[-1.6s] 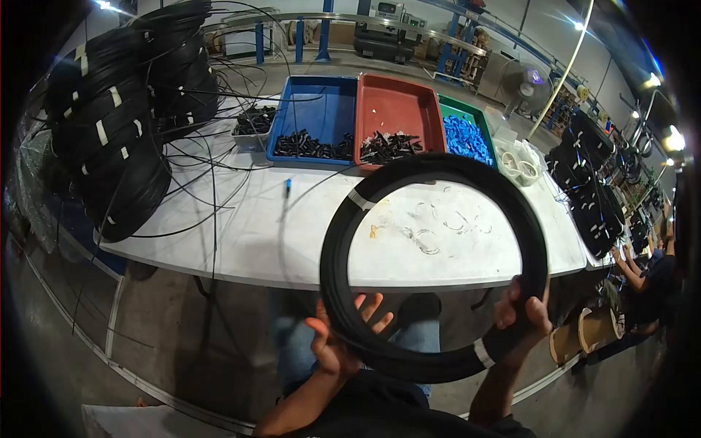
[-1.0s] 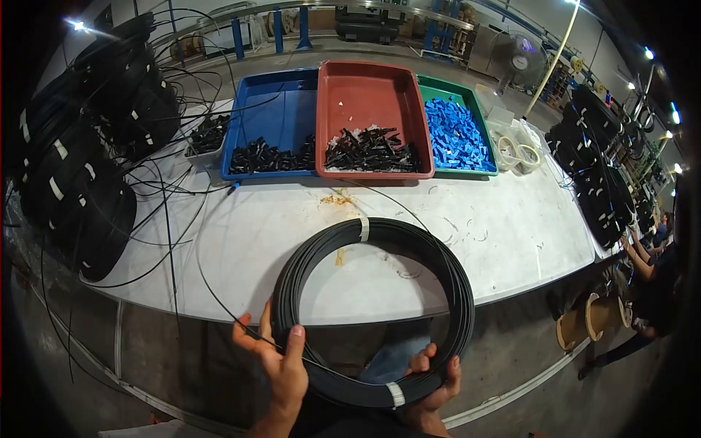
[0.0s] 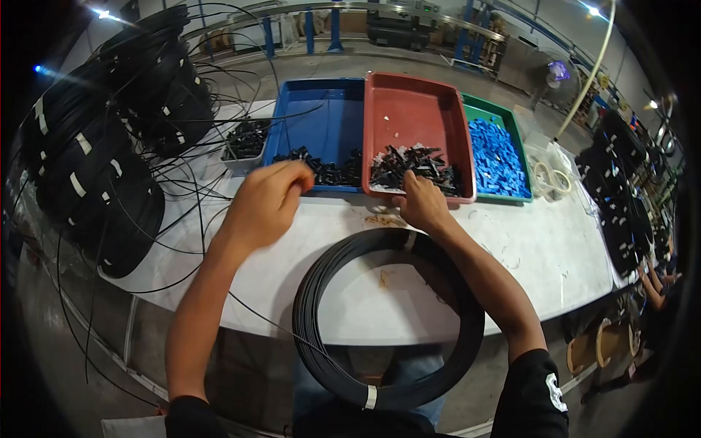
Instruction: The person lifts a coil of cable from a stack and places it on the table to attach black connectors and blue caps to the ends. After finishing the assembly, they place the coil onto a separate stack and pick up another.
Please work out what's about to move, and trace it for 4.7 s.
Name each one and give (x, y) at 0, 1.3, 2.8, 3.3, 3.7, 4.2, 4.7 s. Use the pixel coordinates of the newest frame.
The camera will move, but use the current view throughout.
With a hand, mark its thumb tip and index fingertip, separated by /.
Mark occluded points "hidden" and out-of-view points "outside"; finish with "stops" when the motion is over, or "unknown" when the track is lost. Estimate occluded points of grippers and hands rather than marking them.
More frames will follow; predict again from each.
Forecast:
small black connector boot: hidden hidden (387, 176) (396, 185) (402, 191) hidden hidden
left hand: (292, 188)/(299, 182) (309, 164)/(321, 164) (386, 177)/(387, 170) (394, 185)/(395, 178) (402, 194)/(399, 186) (409, 206)/(413, 195) (399, 159)/(405, 155)
right hand: (398, 199)/(409, 186) (418, 216)/(406, 207) (433, 187)/(426, 183) (434, 191)/(424, 182) (432, 196)/(424, 185) (422, 206)/(421, 191) (427, 214)/(422, 208)

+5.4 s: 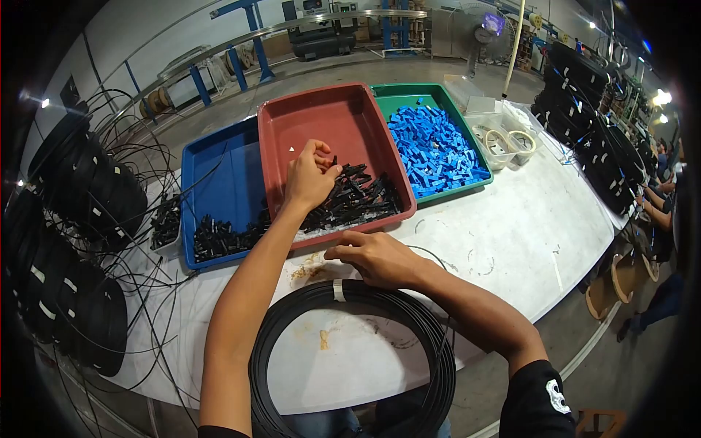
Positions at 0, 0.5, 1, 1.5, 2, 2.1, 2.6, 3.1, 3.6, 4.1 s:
black connector body: (333, 163) (282, 186) (270, 196) (271, 202) (298, 215) (300, 218) (319, 236) (329, 241) (335, 241) (337, 241)
left hand: (335, 173)/(325, 157) (290, 194)/(275, 173) (276, 198)/(271, 185) (280, 202)/(262, 186) (301, 219)/(287, 209) (301, 221)/(292, 215) (317, 241)/(314, 228) (320, 243)/(321, 232) (323, 244)/(327, 233) (326, 246)/(330, 233)
right hand: (351, 272)/(330, 256) (351, 251)/(333, 242) (350, 250)/(332, 243) (353, 252)/(331, 244) (349, 251)/(342, 248) (348, 248)/(343, 244) (350, 237)/(347, 232) (348, 243)/(346, 236) (355, 241)/(350, 241) (357, 240)/(349, 241)

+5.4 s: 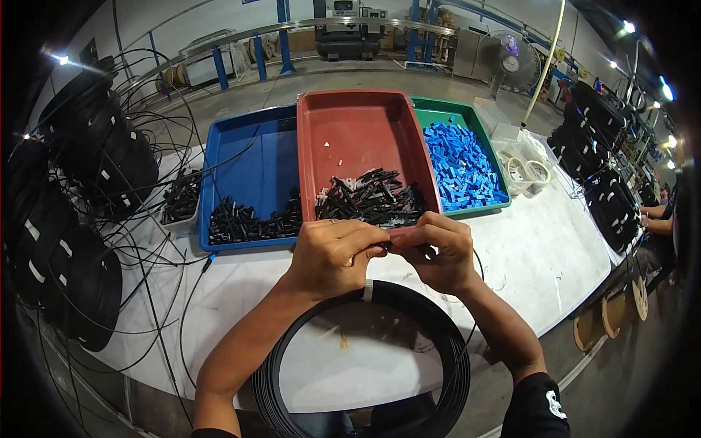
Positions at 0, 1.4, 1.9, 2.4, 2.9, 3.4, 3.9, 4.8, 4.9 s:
black connector body: (386, 245) (376, 245) (371, 243) (372, 244) (356, 224) (368, 223) (378, 230) stops
left hand: (379, 246)/(384, 240) (358, 239)/(370, 238) (350, 238)/(364, 236) (351, 236)/(367, 234) (340, 223)/(356, 222) (350, 221)/(364, 215) (346, 227)/(369, 221) stops
right hand: (397, 245)/(400, 244) (380, 248)/(383, 241) (378, 243)/(380, 243) (378, 244)/(376, 243) (402, 237)/(398, 219) (389, 235)/(390, 222) (390, 236)/(391, 237) (389, 231)/(388, 230) (390, 229)/(389, 229)

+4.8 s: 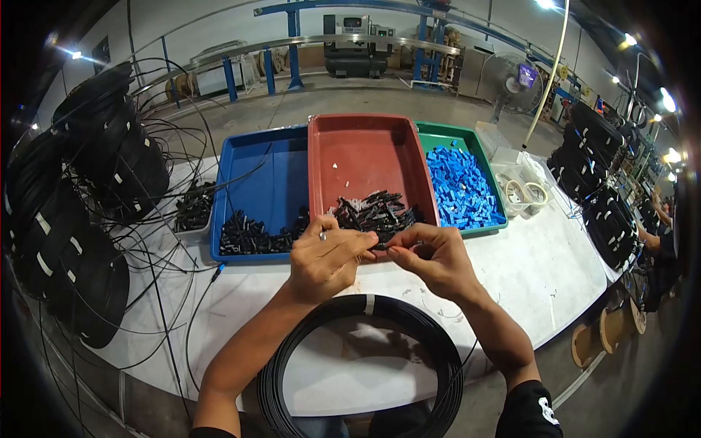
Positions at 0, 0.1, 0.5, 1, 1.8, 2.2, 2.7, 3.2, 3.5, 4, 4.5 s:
black connector body: (380, 246) (380, 248) (381, 252) (380, 252) (377, 264) (375, 270) (374, 263) (380, 264) (379, 267) (396, 244) (383, 251)
left hand: (351, 245)/(373, 236) (352, 242)/(375, 237) (350, 245)/(376, 241) (350, 249)/(375, 242) (355, 255)/(370, 254) (354, 265)/(372, 258) (352, 263)/(369, 254) (368, 265)/(376, 261) (372, 266)/(380, 259) (387, 261)/(393, 221) (373, 254)/(366, 232)
right hand: (391, 250)/(390, 249) (392, 248)/(391, 248) (391, 256)/(389, 252) (389, 259)/(389, 252) (384, 267)/(386, 262) (380, 277)/(379, 269) (388, 270)/(390, 265) (397, 280)/(392, 264) (400, 281)/(397, 266) (414, 251)/(409, 246) (402, 264)/(405, 258)

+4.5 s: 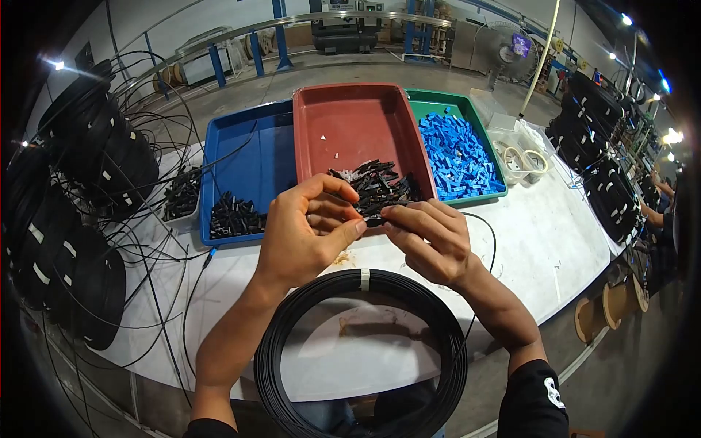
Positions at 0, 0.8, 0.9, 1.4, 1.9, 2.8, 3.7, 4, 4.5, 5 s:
black connector body: (372, 221) (367, 245) (365, 246) (367, 242) (365, 238) (371, 246) (373, 250) (374, 251) (372, 251) (388, 209)
left hand: (361, 224)/(353, 201) (353, 255)/(340, 262) (354, 256)/(342, 262) (363, 255)/(349, 262) (356, 248)/(346, 259) (363, 258)/(350, 272) (366, 258)/(352, 280) (365, 259)/(354, 273) (364, 257)/(356, 273) (317, 182)/(321, 177)
right hand: (395, 234)/(397, 228) (386, 255)/(383, 243) (385, 253)/(381, 243) (388, 246)/(381, 240) (386, 238)/(375, 227) (396, 238)/(383, 234) (394, 243)/(383, 240) (386, 253)/(382, 242) (389, 252)/(367, 232) (400, 210)/(390, 201)

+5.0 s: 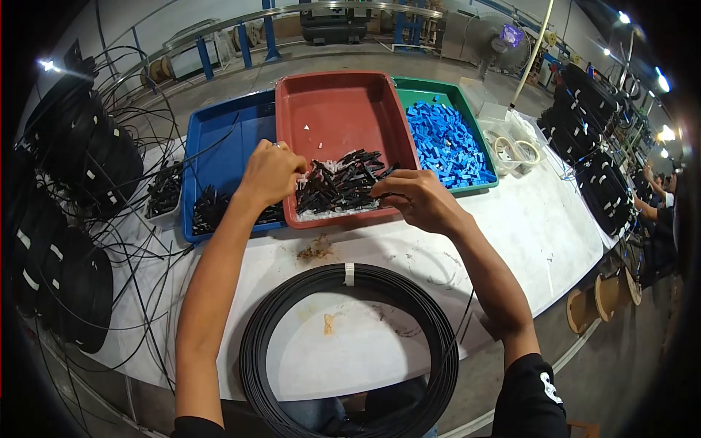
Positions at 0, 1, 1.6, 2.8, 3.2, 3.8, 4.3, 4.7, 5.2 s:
black connector body: (372, 200) (359, 194) (353, 202) (353, 207) (352, 200) (377, 254) (378, 257) (379, 258) (391, 238)
left hand: (299, 173)/(304, 168) (334, 188)/(323, 176) (336, 190)/(328, 184) (345, 208)/(340, 211) (334, 203)/(341, 164) (363, 260)/(381, 244) (408, 182)/(420, 171) (428, 128)/(437, 128) (412, 114)/(415, 101)
right hand: (385, 201)/(375, 193) (380, 200)/(375, 189) (375, 211)/(370, 198) (378, 216)/(368, 209) (376, 210)/(369, 199) (399, 263)/(384, 253) (402, 269)/(386, 251) (400, 271)/(389, 255) (409, 248)/(396, 238)

